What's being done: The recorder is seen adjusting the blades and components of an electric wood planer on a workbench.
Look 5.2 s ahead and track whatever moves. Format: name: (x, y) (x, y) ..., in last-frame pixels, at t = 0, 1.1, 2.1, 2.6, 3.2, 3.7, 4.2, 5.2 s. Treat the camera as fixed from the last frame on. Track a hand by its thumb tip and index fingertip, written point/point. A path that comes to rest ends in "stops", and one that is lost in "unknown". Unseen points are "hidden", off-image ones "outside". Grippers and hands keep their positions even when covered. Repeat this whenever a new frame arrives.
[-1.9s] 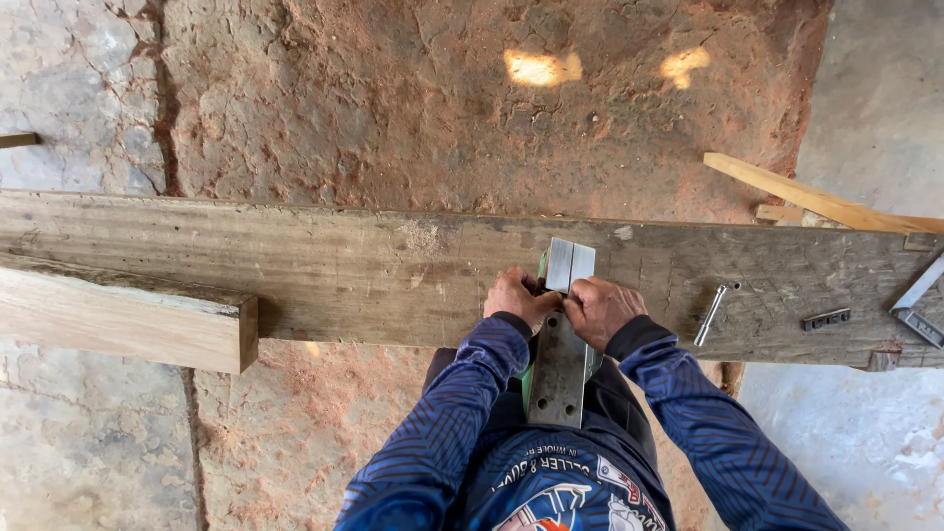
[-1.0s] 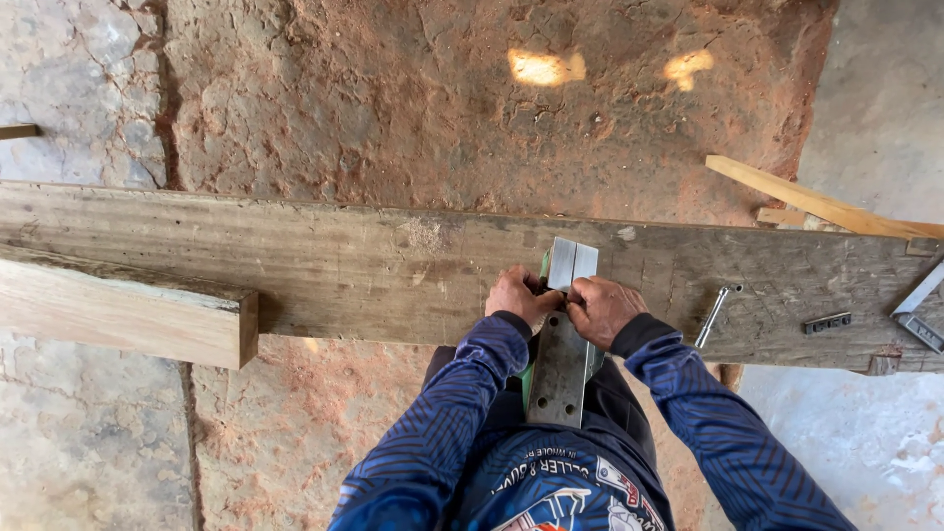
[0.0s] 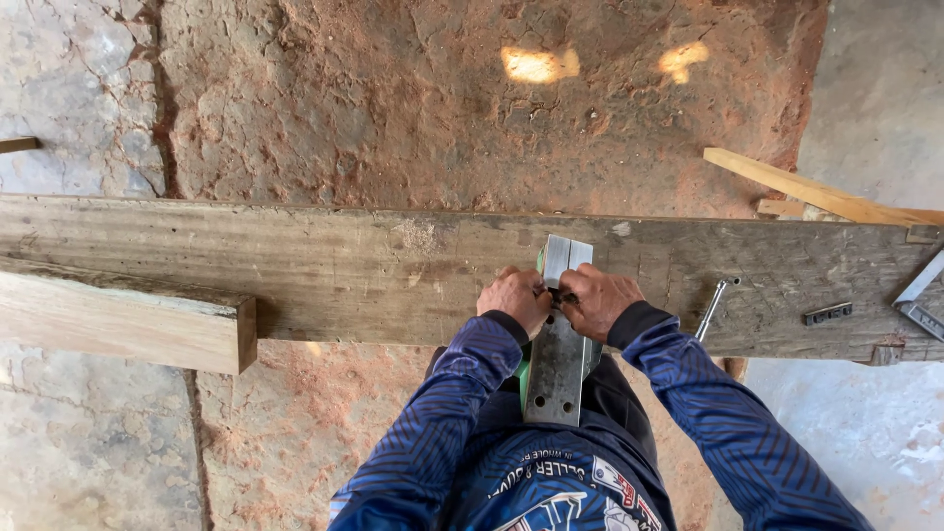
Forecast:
right hand: (562, 304)/(569, 296) (560, 303)/(568, 296) (560, 302)/(570, 295) (561, 303)/(570, 295) (595, 291)/(597, 292) (576, 305)/(589, 304) stops

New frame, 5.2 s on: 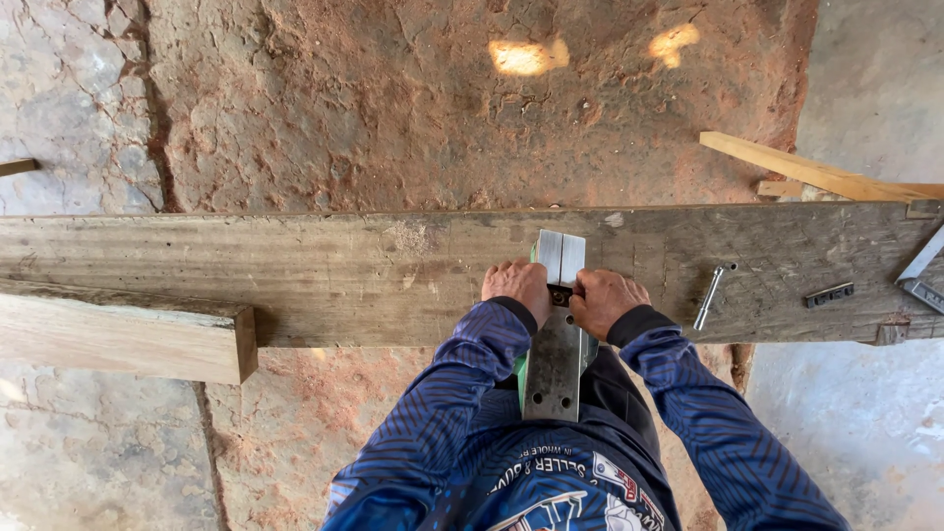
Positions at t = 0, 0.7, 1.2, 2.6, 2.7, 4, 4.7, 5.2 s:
green electric wood planer: (555, 327) (555, 327) (557, 329) (543, 328) (541, 329) (541, 301) stops
left hand: (545, 296)/(535, 289) (549, 298)/(535, 287) (541, 288)/(526, 282) (513, 292)/(512, 277) (513, 292)/(513, 278) (514, 278)/(514, 267) stops
right hand: (574, 303)/(584, 298) (575, 301)/(585, 297) (587, 284)/(597, 280) (585, 300)/(578, 280) (584, 300)/(578, 280) (585, 276)/(581, 273) stops

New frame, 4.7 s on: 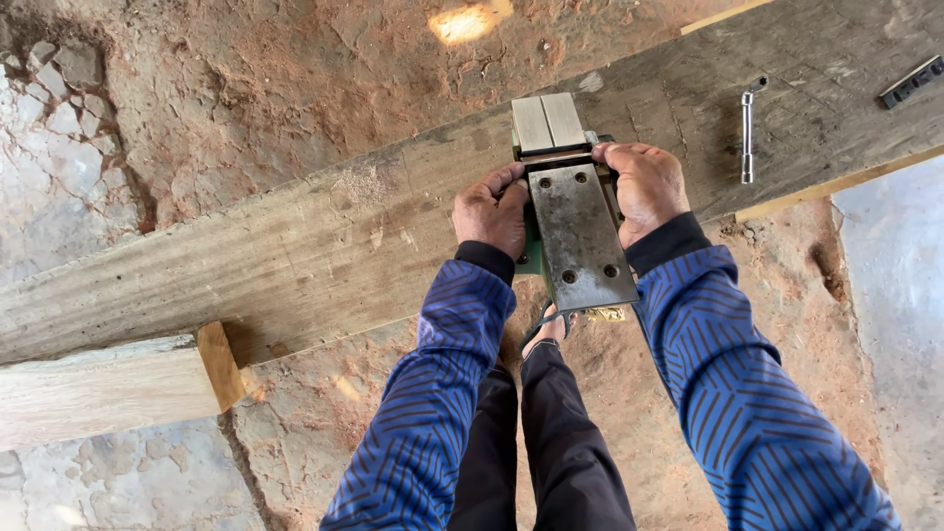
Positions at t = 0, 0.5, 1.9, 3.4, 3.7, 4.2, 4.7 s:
green electric wood planer: (568, 207) (566, 206) (566, 209) (576, 220) (576, 221) stops
left hand: (520, 183)/(518, 170) (519, 187)/(517, 171) (522, 188)/(518, 167) (542, 175)/(536, 161) (544, 190)/(532, 170) (548, 189)/(538, 175) (562, 162)/(563, 164)
right hand: (608, 151)/(603, 151) (607, 155)/(604, 154) (605, 154)/(596, 157) (590, 164)/(588, 164) (588, 167)/(588, 167) (593, 170)/(593, 166) (593, 170)/(597, 166)

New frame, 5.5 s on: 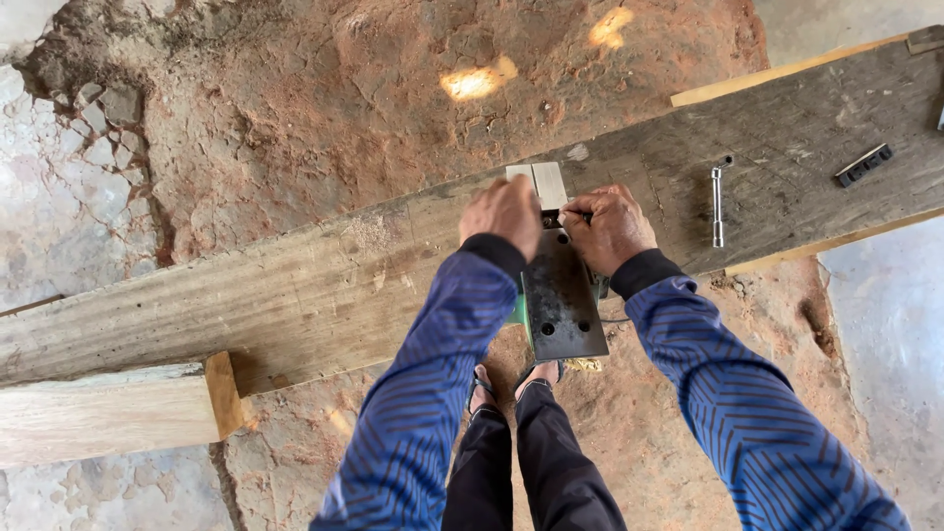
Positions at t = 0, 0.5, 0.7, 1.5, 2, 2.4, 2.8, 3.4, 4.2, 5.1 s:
green electric wood planer: (555, 265) (551, 256) (552, 256) (553, 252) (557, 245) stops
left hand: (532, 198)/(523, 208) (502, 228)/(501, 223) (504, 228)/(501, 222) (511, 223)/(509, 219) (513, 215)/(510, 212) (513, 214)/(510, 210) (511, 212)/(508, 208) (510, 212)/(508, 209) (508, 214)/(508, 210) (496, 215)/(494, 208)
right hand: (564, 220)/(567, 213) (591, 204)/(596, 205) (593, 204)/(597, 205) (599, 219)/(585, 211) (596, 209)/(593, 201) (594, 205)/(592, 199) (591, 204)/(590, 199) (588, 204)/(589, 202) (587, 204)/(582, 202) (593, 196)/(597, 199)

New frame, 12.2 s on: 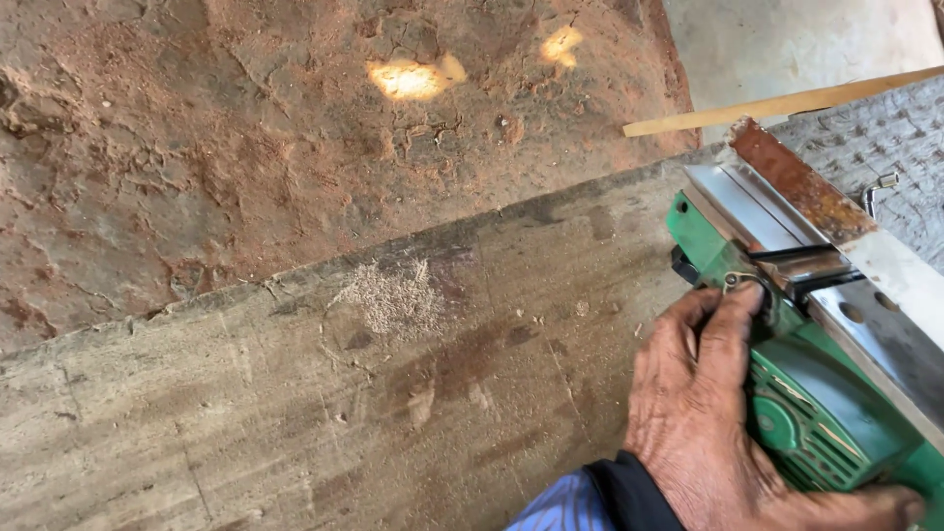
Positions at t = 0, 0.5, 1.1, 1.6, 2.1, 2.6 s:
green electric wood planer: (833, 336) (815, 343) (835, 429) (767, 429) outside hidden
metal try square with rusty tip: hidden hidden (896, 401) (837, 405) (616, 312) hidden
left hand: (856, 521)/(718, 331) (826, 485)/(750, 346) outside/(694, 366) outside/(675, 389) outside unknown

